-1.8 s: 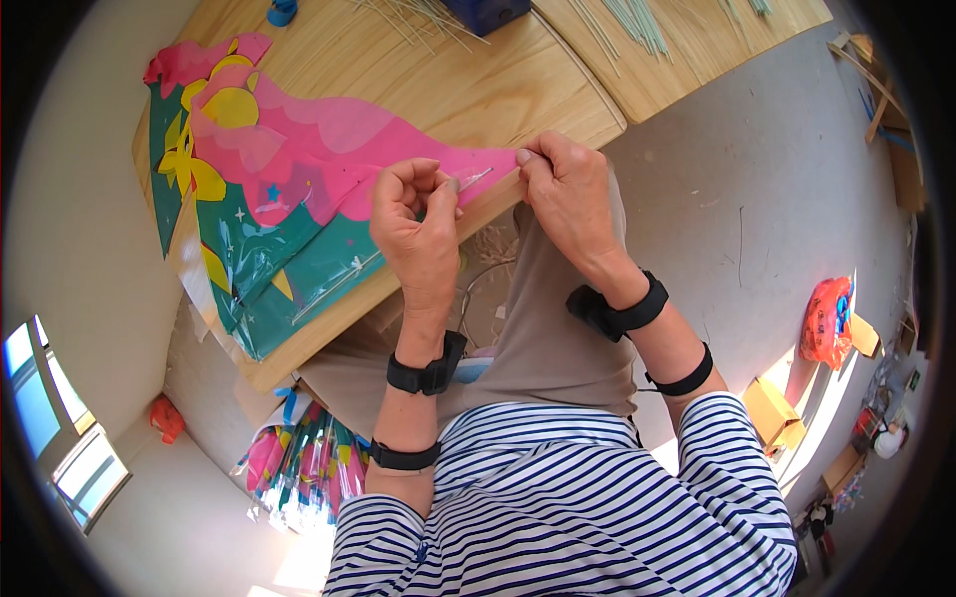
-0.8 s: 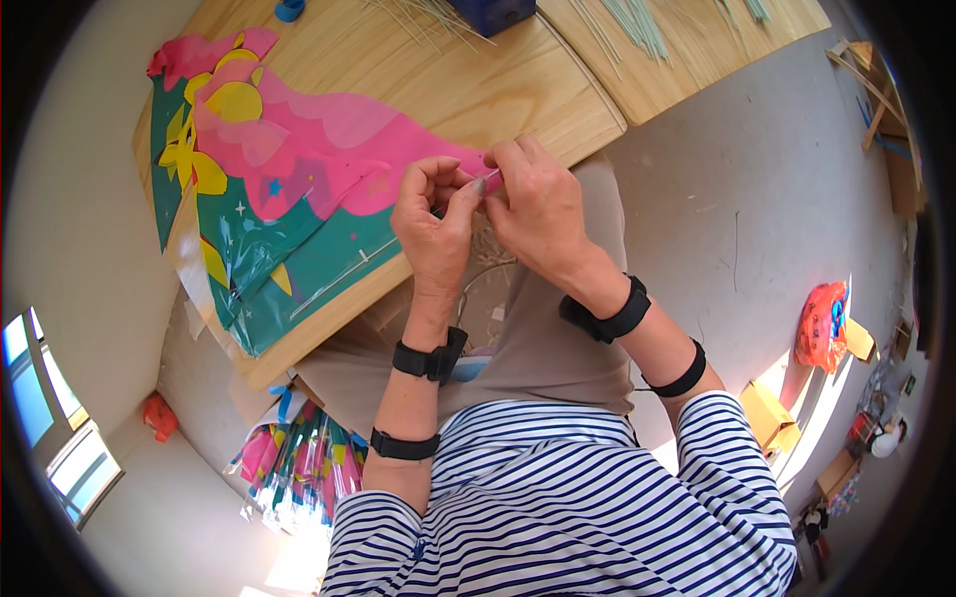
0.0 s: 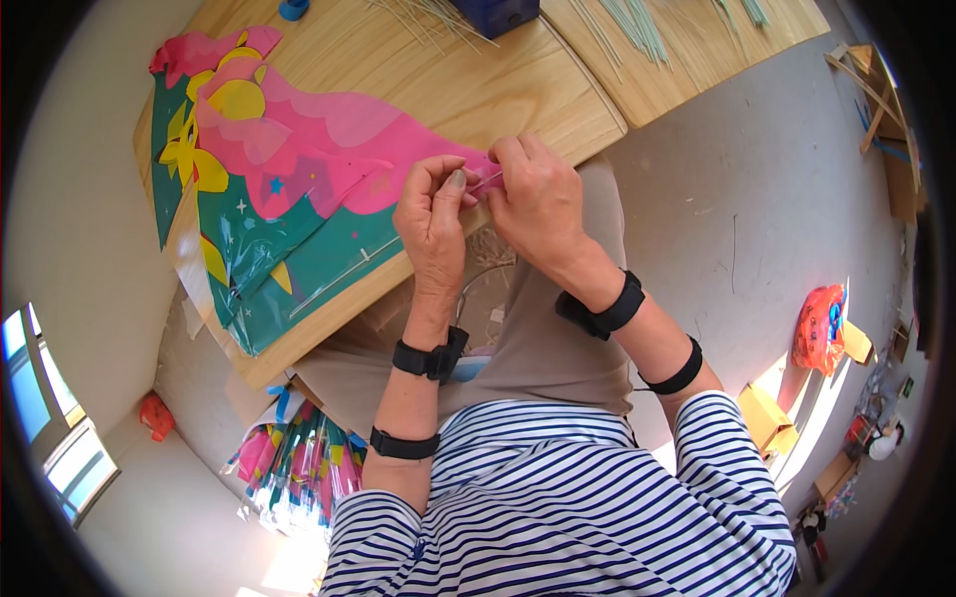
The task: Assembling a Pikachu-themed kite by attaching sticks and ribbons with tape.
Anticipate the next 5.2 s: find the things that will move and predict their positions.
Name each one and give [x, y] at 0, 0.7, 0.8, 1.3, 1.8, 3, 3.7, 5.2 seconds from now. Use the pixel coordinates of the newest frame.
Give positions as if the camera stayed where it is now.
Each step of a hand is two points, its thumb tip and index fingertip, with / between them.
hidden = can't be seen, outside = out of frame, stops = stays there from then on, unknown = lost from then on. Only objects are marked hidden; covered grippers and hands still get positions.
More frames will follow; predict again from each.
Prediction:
thin pale kite stick: [385, 245] [388, 245] [388, 245] [392, 245] [393, 245] [395, 244] [363, 262] [387, 232]
left hand: [458, 173]/[461, 162] [473, 178]/[460, 160] [474, 178]/[460, 160] [485, 173]/[464, 158] [488, 174]/[465, 158] [475, 178]/[465, 159] [430, 236]/[412, 201] [392, 312]/[356, 270]
right hand: [502, 178]/[502, 160] [516, 170]/[520, 165] [517, 169]/[522, 165] [519, 168]/[526, 168] [524, 169]/[533, 170] [516, 239]/[504, 162] [503, 239]/[494, 162] [445, 278]/[423, 206]

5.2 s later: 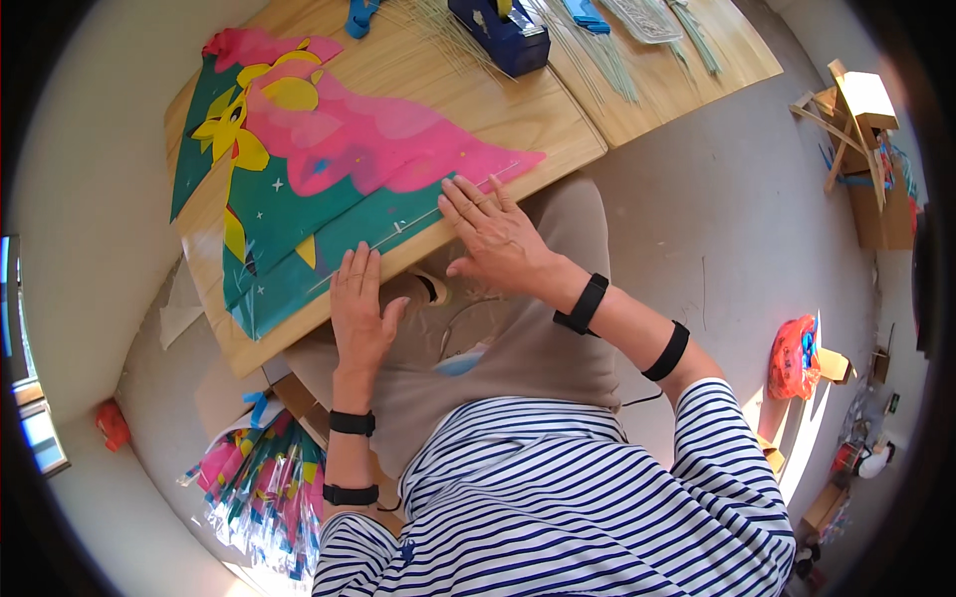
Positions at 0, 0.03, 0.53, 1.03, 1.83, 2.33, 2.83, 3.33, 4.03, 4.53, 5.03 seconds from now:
left hand: [399, 301]/[375, 253] [399, 301]/[375, 253] [393, 303]/[376, 254] [397, 304]/[377, 252] [397, 302]/[379, 252] [402, 300]/[375, 254] [401, 303]/[376, 265] [408, 301]/[387, 262] [412, 304]/[395, 265] [412, 305]/[395, 272] [416, 305]/[401, 271]
right hand: [453, 269]/[444, 200] [459, 266]/[451, 197] [518, 232]/[521, 166] [515, 215]/[521, 154] [527, 201]/[526, 156] [542, 110]/[551, 84] [525, 22]/[529, 30] [539, 25]/[539, 37] [520, 22]/[529, 32] [533, 25]/[534, 36] [556, 60]/[552, 67]

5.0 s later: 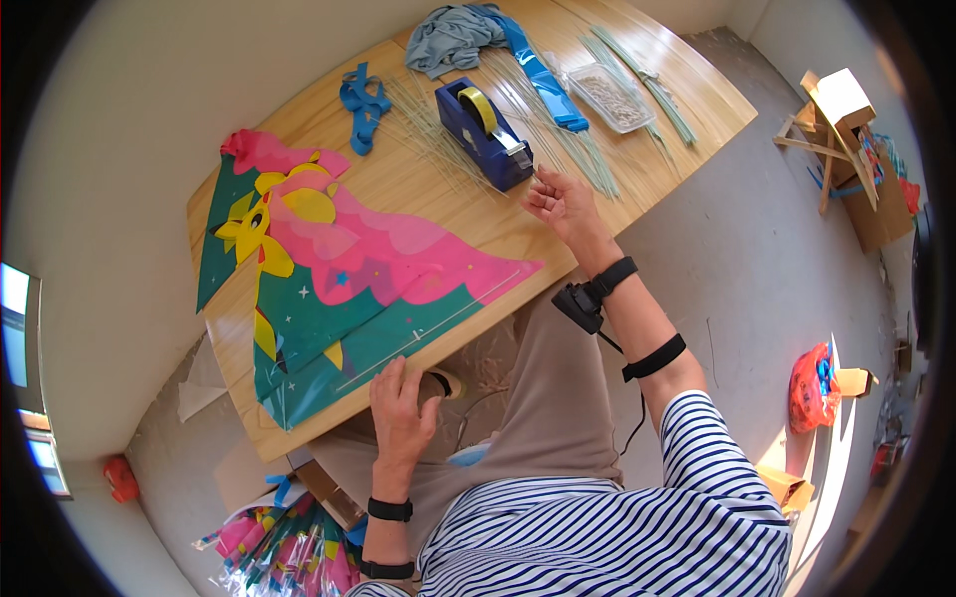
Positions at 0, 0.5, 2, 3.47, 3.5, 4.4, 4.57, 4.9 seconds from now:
piece of clear tape: [530, 167] [520, 160] [513, 267] hidden hidden hidden hidden hidden
left hand: [433, 402]/[417, 373] [434, 401]/[421, 372] [510, 348]/[502, 320] [525, 340]/[517, 313] [524, 341]/[517, 315] [487, 375]/[481, 359] [473, 389]/[467, 374] [454, 400]/[445, 391]
right hand: [542, 167]/[539, 172] [526, 163]/[525, 166] [520, 267]/[524, 269] [524, 302]/[516, 262] [525, 307]/[515, 263] [510, 314]/[500, 270] [512, 308]/[505, 271] [531, 136]/[533, 132]

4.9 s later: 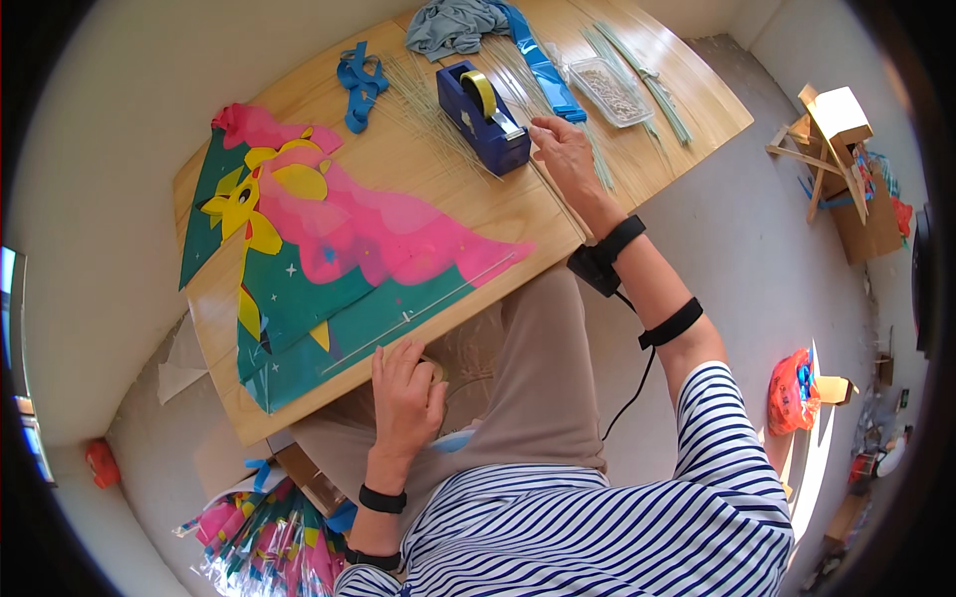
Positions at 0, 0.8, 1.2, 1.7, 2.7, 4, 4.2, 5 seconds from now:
piece of clear tape: hidden [518, 145] [521, 150] [507, 177] [377, 302] [410, 308] [408, 311] hidden
left hand: [441, 386]/[432, 376] [433, 392]/[423, 376] [430, 394]/[421, 379] [417, 402]/[405, 390] [433, 379]/[420, 365] [442, 370]/[429, 356] [438, 367]/[427, 355] [439, 376]/[423, 362]
right hand: [529, 124]/[531, 120] [523, 149]/[518, 155] [523, 150]/[524, 158] [509, 186]/[511, 188] [402, 304]/[409, 306] [412, 300]/[413, 295] [414, 304]/[412, 300] [516, 113]/[519, 116]

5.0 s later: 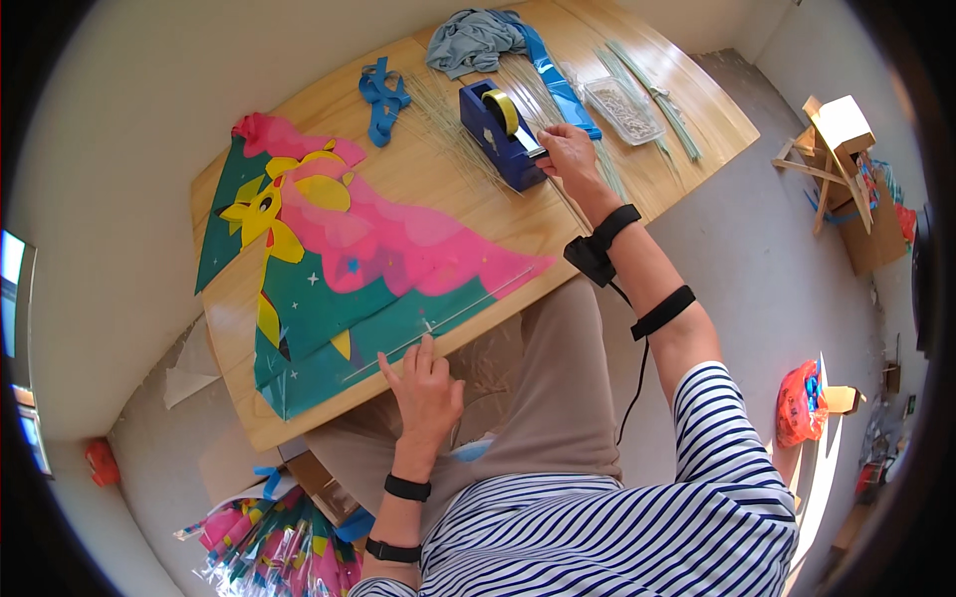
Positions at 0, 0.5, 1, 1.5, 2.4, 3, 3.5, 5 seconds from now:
piece of clear tape: hidden hidden hidden [530, 153] [537, 165] [497, 214] [411, 304] [434, 319]
left hand: [459, 386]/[443, 371] [458, 385]/[444, 373] [459, 386]/[443, 373] [456, 388]/[442, 375] [458, 388]/[445, 375] [464, 390]/[448, 372] [479, 391]/[464, 376] [475, 378]/[462, 366]
right hand: [536, 130]/[539, 133] [530, 135]/[535, 142] [528, 134]/[533, 142] [539, 156]/[537, 157] [539, 167]/[539, 171] [494, 213]/[498, 212] [436, 306]/[439, 306] [440, 300]/[436, 297]

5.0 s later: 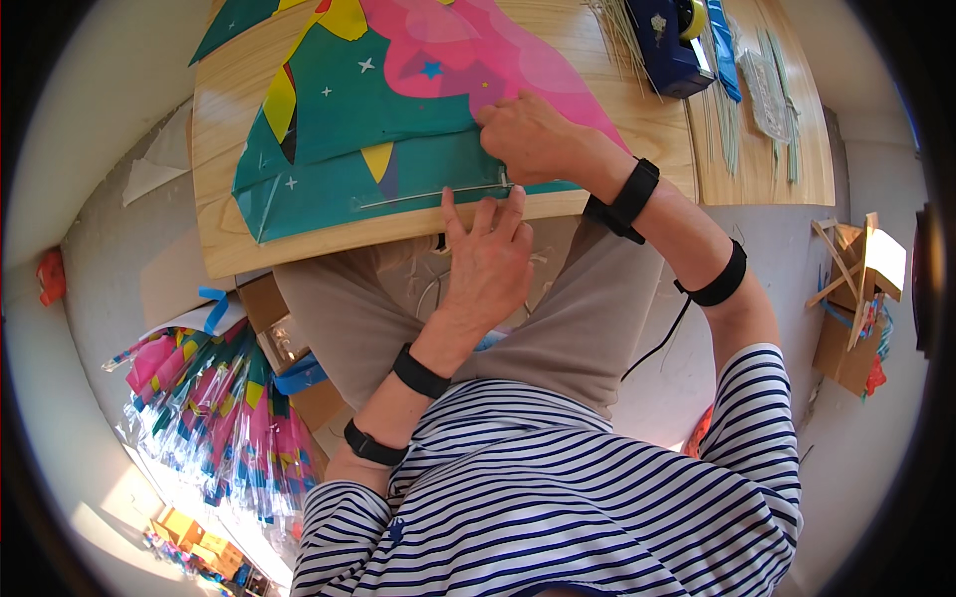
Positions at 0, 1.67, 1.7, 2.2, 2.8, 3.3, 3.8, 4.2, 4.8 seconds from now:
left hand: [521, 260]/[516, 241] [477, 182]/[482, 172] [478, 178]/[484, 168] [490, 164]/[499, 157] [485, 166]/[489, 163] [481, 175]/[492, 171] [474, 170]/[487, 152] [483, 170]/[486, 166] [485, 190]/[488, 188]

